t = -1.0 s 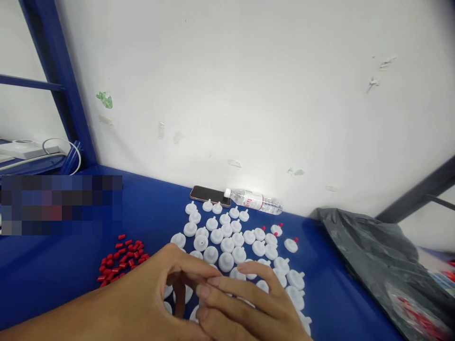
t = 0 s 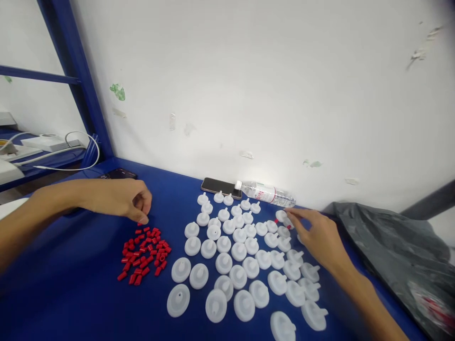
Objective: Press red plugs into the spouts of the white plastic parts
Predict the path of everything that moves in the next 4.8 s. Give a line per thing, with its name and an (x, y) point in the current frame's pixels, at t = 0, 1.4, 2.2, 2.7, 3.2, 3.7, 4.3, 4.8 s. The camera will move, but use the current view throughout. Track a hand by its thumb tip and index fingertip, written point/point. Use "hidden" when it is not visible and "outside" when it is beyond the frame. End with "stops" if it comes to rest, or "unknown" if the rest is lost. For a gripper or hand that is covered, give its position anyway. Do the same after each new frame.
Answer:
white plastic spout cap: (284, 244) (284, 219) (252, 259) (221, 296) (231, 282) (308, 233) (302, 246) (302, 246)
white plastic spout cap: (295, 258) (295, 258) (295, 258) (295, 258) (295, 258) (295, 258) (295, 258) (297, 248)
small red plug: (277, 222) hidden (287, 216) stops
small red plug: hidden (198, 199) (234, 274) (229, 324) (274, 254) (295, 222) hidden hidden
left hand: (147, 219)/(142, 220) (194, 202)/(195, 202) (224, 271)/(239, 275) (209, 330)/(243, 277) unknown
right hand: (291, 215)/(285, 212) (290, 218)/(291, 222) (238, 271)/(232, 262) (231, 300)/(220, 310) (234, 300)/(219, 305) (299, 220)/(298, 223) (301, 231)/(301, 235) (294, 241)/(297, 247)

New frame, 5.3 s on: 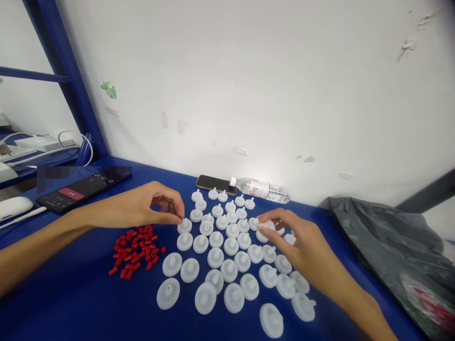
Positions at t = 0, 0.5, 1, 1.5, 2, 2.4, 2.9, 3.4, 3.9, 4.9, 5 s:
white plastic spout cap: (267, 227) (229, 262) (229, 266) (212, 290) (205, 292) (267, 229) (287, 238) (277, 241) stops
white plastic spout cap: (250, 204) (250, 204) (250, 204) (250, 204) (250, 204) (250, 204) (250, 204) (250, 204) (247, 204) (216, 220) (216, 220)
small red plug: (181, 220) (213, 249) (219, 265) (211, 316) (251, 254) (272, 221) (278, 229) (282, 235) stops
left hand: (186, 223)/(183, 224) (216, 248)/(220, 253) (219, 266)/(229, 270) (201, 323)/(226, 268) (213, 329)/(221, 326) (194, 217)/(201, 211) (173, 200)/(182, 205) (172, 222)/(171, 225) (165, 247)/(163, 253) (204, 216)/(205, 223) (205, 217)/(205, 224)
right hand: (262, 228)/(262, 226) (216, 281)/(224, 257) (214, 282)/(221, 258) (224, 283)/(213, 294) (210, 286)/(205, 300) (269, 223)/(268, 224) (281, 234)/(282, 238) (273, 203)/(278, 226) (248, 201)/(253, 197) (209, 224)/(206, 222) (210, 222)/(207, 221)

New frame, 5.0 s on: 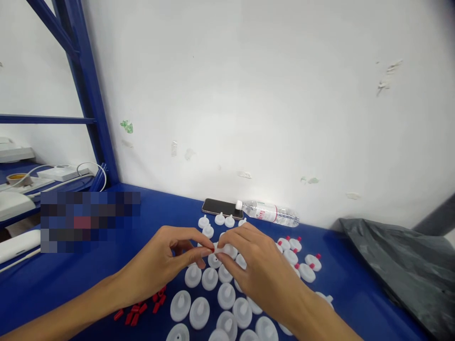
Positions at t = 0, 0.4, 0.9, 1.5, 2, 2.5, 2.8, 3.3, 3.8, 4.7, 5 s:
white plastic spout cap: (227, 251) (227, 253) (208, 259) (209, 253) (262, 230) hidden hidden hidden hidden (263, 232) (263, 232)
white plastic spout cap: (247, 226) (247, 226) (247, 226) (247, 226) (247, 226) (246, 225) (246, 225) (246, 224) (233, 237) (211, 259) (203, 269)
small red plug: (213, 249) (213, 255) (207, 270) (221, 257) (261, 221) hidden hidden hidden hidden (266, 226) (266, 226)
small red plug: hidden hidden hidden hidden hidden hidden hidden hidden (200, 229) (208, 271) (228, 247)
left hand: (216, 249)/(216, 256) (216, 255)/(214, 257) (210, 277)/(223, 242) (212, 255)/(219, 241) (187, 225)/(188, 220) (180, 255)/(176, 258) (170, 270)/(167, 269) (177, 256)/(176, 259) (202, 232)/(205, 232) (215, 285)/(223, 230) (214, 306)/(229, 266)
right hand: (221, 254)/(218, 252) (220, 253)/(215, 254) (216, 260)/(209, 268) (216, 256)/(214, 256) (262, 224)/(260, 223) (244, 225)/(236, 219) (242, 227)/(236, 222) (248, 218)/(243, 224) (235, 238)/(225, 242) (218, 263)/(212, 273) (211, 275)/(204, 286)

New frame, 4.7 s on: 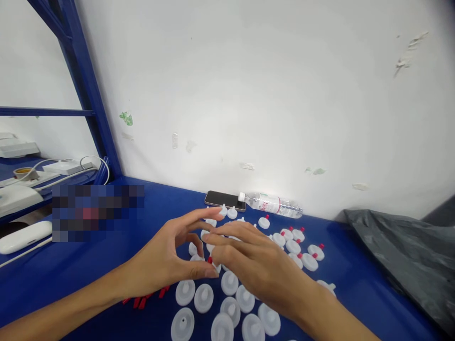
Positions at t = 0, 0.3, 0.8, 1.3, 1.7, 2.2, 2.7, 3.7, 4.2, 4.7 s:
white plastic spout cap: (213, 248) (205, 257) (209, 249) (254, 211) (254, 221) (254, 221) (254, 221) (254, 221) (254, 221) hidden
white plastic spout cap: hidden (252, 231) (252, 231) (252, 231) (252, 231) (253, 228) (237, 231) (219, 243) (212, 255) (218, 244)
small red plug: (210, 260) (230, 237) (247, 218) (256, 208) hidden hidden hidden hidden (259, 214) hidden
small red plug: hidden hidden hidden hidden hidden hidden (208, 222) (220, 253) (212, 266) (218, 250)
left hand: (218, 273)/(225, 221) (216, 293)/(231, 255) (219, 263)/(230, 230) (194, 226)/(192, 232) (174, 279)/(173, 275) (182, 271)/(180, 274) (213, 225)/(214, 226) (221, 255)/(220, 233) (216, 282)/(231, 242) (215, 252)/(221, 234)
right hand: (220, 252)/(214, 261) (213, 264)/(207, 274) (215, 255)/(210, 260) (259, 211)/(253, 212) (258, 211)/(253, 211) (256, 224)/(255, 227) (231, 236)/(233, 229) (222, 246)/(220, 250) (211, 263)/(212, 263) (218, 249)/(218, 249)

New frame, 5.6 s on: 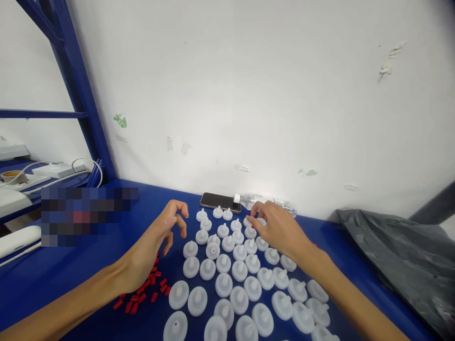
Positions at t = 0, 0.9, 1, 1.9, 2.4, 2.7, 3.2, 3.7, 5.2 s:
white plastic spout cap: (250, 232) hidden hidden (244, 228) (225, 232) (216, 243) (219, 250) (200, 253) hidden
small red plug: hidden hidden hidden (192, 226) (201, 232) (205, 241) (212, 253) hidden hidden
left hand: (177, 210)/(185, 219) (169, 301)/(173, 294) (169, 294)/(172, 294) (199, 227)/(195, 228) (203, 233)/(205, 234) (205, 242)/(209, 246) (209, 250)/(216, 251) (211, 277)/(224, 260) (170, 280)/(173, 278)
right hand: (251, 217)/(252, 218) (237, 225)/(229, 225) (238, 223)/(230, 221) (243, 223)/(235, 223) (224, 233)/(213, 220) (216, 243)/(205, 217) (223, 242)/(200, 230) (212, 255)/(194, 261) (225, 221)/(223, 223)

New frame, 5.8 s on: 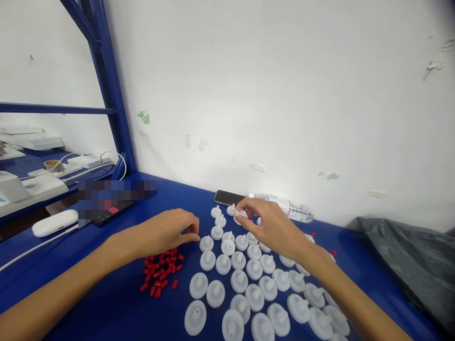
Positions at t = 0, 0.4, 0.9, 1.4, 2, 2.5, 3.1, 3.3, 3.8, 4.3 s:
white plastic spout cap: (241, 217) (228, 229) (228, 227) (224, 226) (218, 230) (246, 213) (237, 228) (237, 228) (237, 228) hidden
white plastic spout cap: (243, 213) (243, 213) (243, 213) (243, 213) (243, 213) (243, 213) (243, 213) (242, 213) (236, 209) (223, 224)
small red plug: hidden (214, 217) (220, 232) (219, 231) (232, 217) (240, 208) (240, 221) (240, 221) hidden hidden
left hand: (199, 238)/(194, 240) (215, 217)/(213, 221) (219, 230)/(221, 234) (226, 240)/(220, 214) (224, 244)/(235, 225) (213, 231)/(208, 236) (184, 254)/(186, 255) (183, 257)/(183, 260) (211, 210)/(212, 212) (216, 212)/(215, 215)
right hand: (238, 215)/(236, 215) (221, 237)/(224, 224) (221, 233)/(221, 223) (219, 232)/(218, 231) (216, 238)/(213, 238) (237, 211)/(237, 212) (242, 210)/(237, 210) (241, 213)/(235, 218) (237, 213)/(231, 209) (221, 234)/(220, 221)

